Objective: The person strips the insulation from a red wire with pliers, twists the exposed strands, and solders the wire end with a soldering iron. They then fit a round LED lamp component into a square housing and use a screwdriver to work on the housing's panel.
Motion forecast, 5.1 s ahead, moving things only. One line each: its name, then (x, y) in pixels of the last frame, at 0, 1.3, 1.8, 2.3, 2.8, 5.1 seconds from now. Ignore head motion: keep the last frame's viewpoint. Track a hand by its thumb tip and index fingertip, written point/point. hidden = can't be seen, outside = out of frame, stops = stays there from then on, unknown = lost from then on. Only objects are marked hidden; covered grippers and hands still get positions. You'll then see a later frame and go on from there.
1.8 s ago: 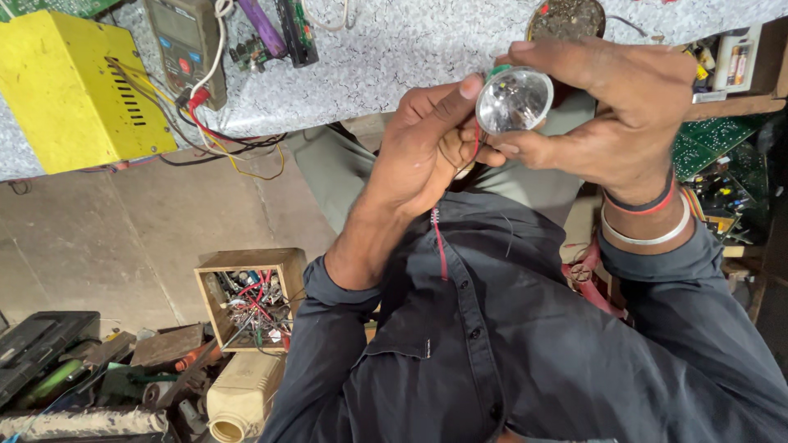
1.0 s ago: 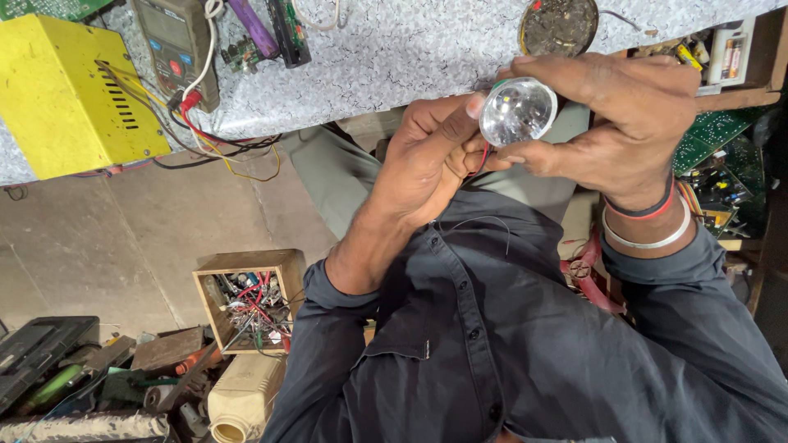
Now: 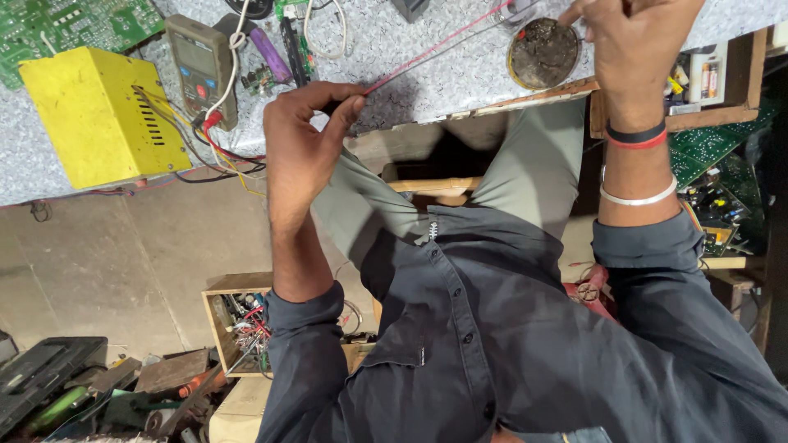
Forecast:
round LED reflector lamp with red and black wires: hidden (486, 69) (533, 20) outside hidden outside
left hand: (357, 99)/(357, 93) (383, 84)/(355, 46) (430, 116)/(433, 98) (328, 123)/(332, 118) (333, 101)/(340, 109) (428, 76)/(414, 34)
right hand: outside/(589, 4) (466, 94)/(493, 49) (542, 40)/(546, 12) outside (526, 3)/outside unknown

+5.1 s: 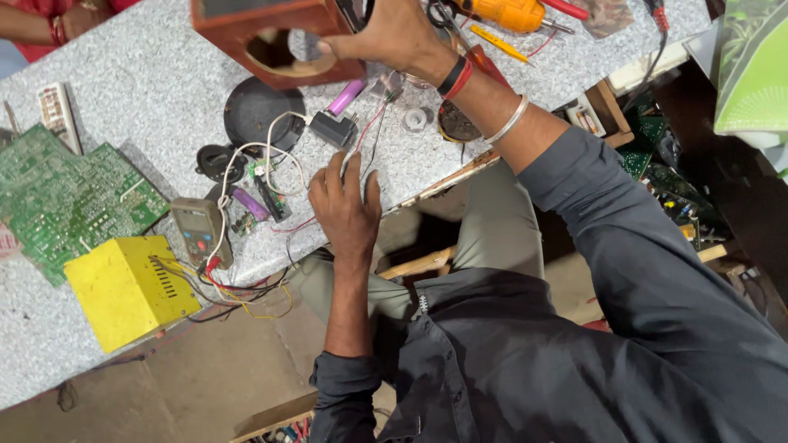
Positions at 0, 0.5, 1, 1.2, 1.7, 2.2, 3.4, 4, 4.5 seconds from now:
orange and black square housing: hidden (413, 105) (405, 135) (383, 122) (364, 139) (354, 136) (353, 126) (327, 114) (331, 109)
small red-handled screwdriver: (479, 70) (479, 70) (479, 70) (479, 70) (479, 70) (498, 57) (450, 74) (430, 63) (433, 82)
small black rocker switch: hidden hidden hidden (401, 67) (398, 119) (390, 120) (371, 106) (348, 98) (351, 92)
left hand: (380, 167)/(359, 142) (354, 133)/(308, 94) unknown

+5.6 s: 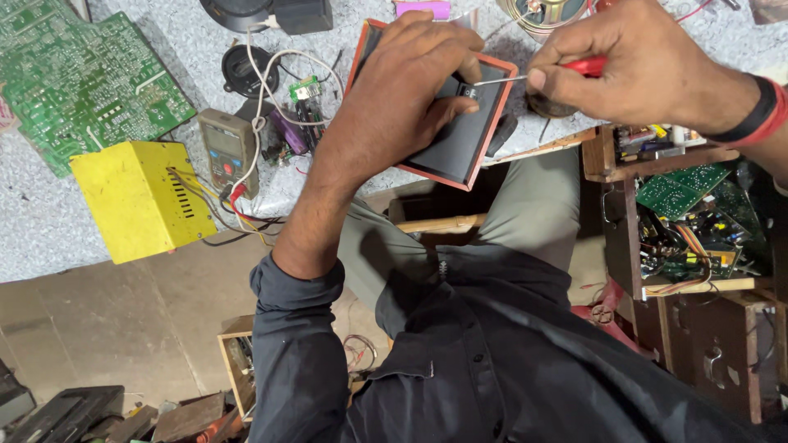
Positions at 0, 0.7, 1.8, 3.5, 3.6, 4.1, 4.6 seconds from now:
orange and black square housing: (433, 105) (436, 110) (398, 119) (424, 115) (433, 116) (457, 99) (476, 124)
small red-handled screwdriver: (564, 71) (531, 122) (517, 130) hidden (675, 5) (675, 5) hidden
small black rocker switch: (468, 91) (463, 101) (460, 109) (472, 67) (492, 66) (513, 201) hidden
left hand: (473, 114)/(470, 69) (441, 94)/(456, 87) (458, 127)/(462, 90) (474, 76)/(481, 51) (483, 78)/(502, 55) (507, 202)/(455, 150) (357, 189)/(334, 163)
right hand: (536, 82)/(538, 83) (528, 123)/(550, 128) (525, 136)/(545, 141) unknown

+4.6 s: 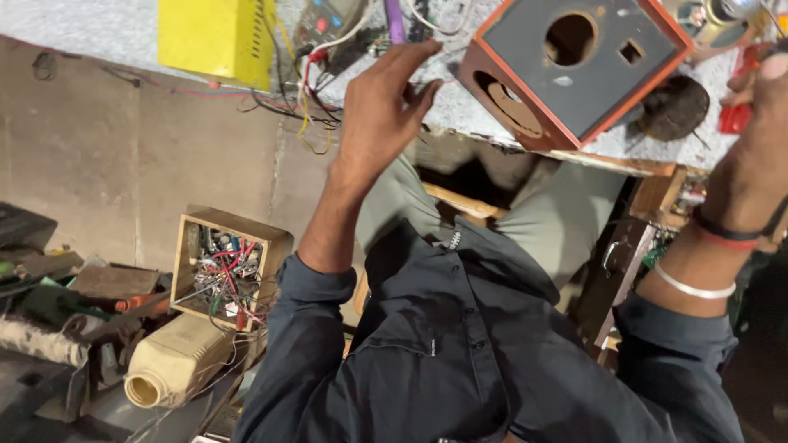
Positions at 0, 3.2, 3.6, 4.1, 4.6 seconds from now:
left hand: (438, 85)/(434, 42) (688, 81)/(618, 95) (582, 135)/(560, 111) (664, 91)/(728, 46) (672, 90)/(663, 80)
right hand: (773, 80)/(744, 77) (696, 84)/(689, 78) (699, 89)/(693, 80) (690, 102)/(696, 98) (758, 69)/(757, 60)

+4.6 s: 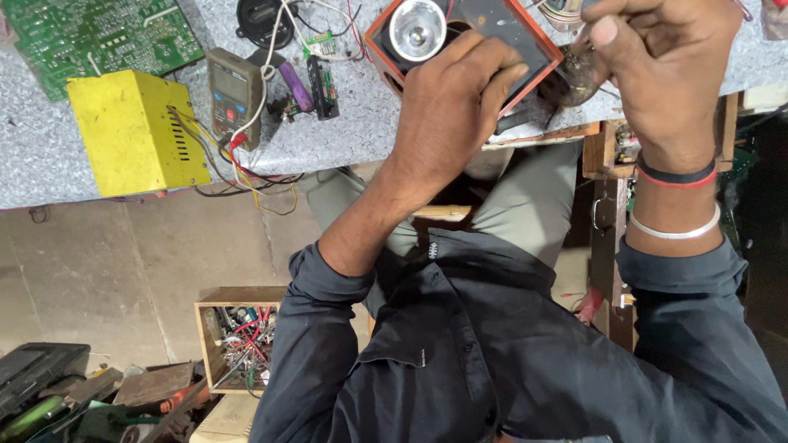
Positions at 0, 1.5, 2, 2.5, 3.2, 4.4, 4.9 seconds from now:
red-handled cutting pliers: hidden hidden hidden (680, 57) (548, 53) outside outside
left hand: (523, 71)/(512, 66) (541, 40)/(550, 23) (540, 44)/(538, 34) (540, 31)/(534, 25) (533, 48)/(529, 47) (523, 31)/(523, 25) (546, 3)/outside
right hand: (579, 32)/(580, 23) (606, 59)/(600, 70) unknown

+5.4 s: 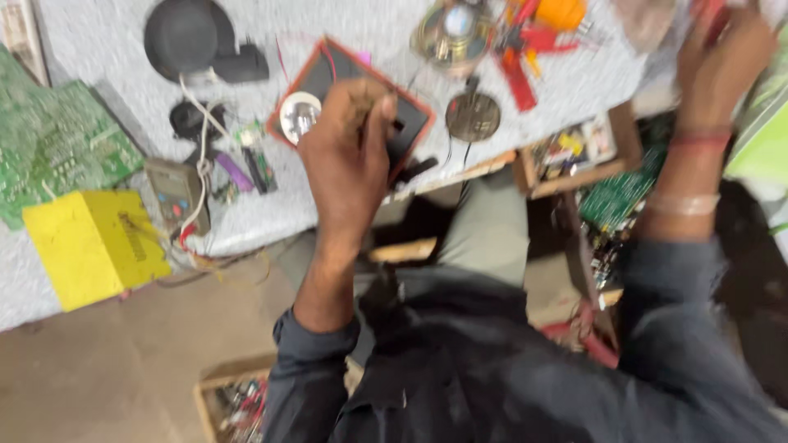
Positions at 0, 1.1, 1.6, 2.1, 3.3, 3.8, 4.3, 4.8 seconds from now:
small black rocker switch: (473, 82) (473, 82) (473, 82) (473, 82) (473, 82) (473, 82) (473, 82) (432, 87)
soldering iron with red and black handle: (710, 17) (484, 132) (477, 132) (482, 133) (484, 134) hidden hidden hidden
left hand: (383, 99)/(381, 98) (382, 104)/(371, 101) (379, 102)/(372, 101) (378, 104)/(372, 100) (376, 104)/(368, 102) (374, 109)/(365, 112) (393, 87)/(389, 82) (378, 98)/(367, 92)
right hand: outside (491, 147)/(512, 128) (486, 149)/(500, 125) (489, 150)/(508, 124) (497, 152)/(511, 129) unknown

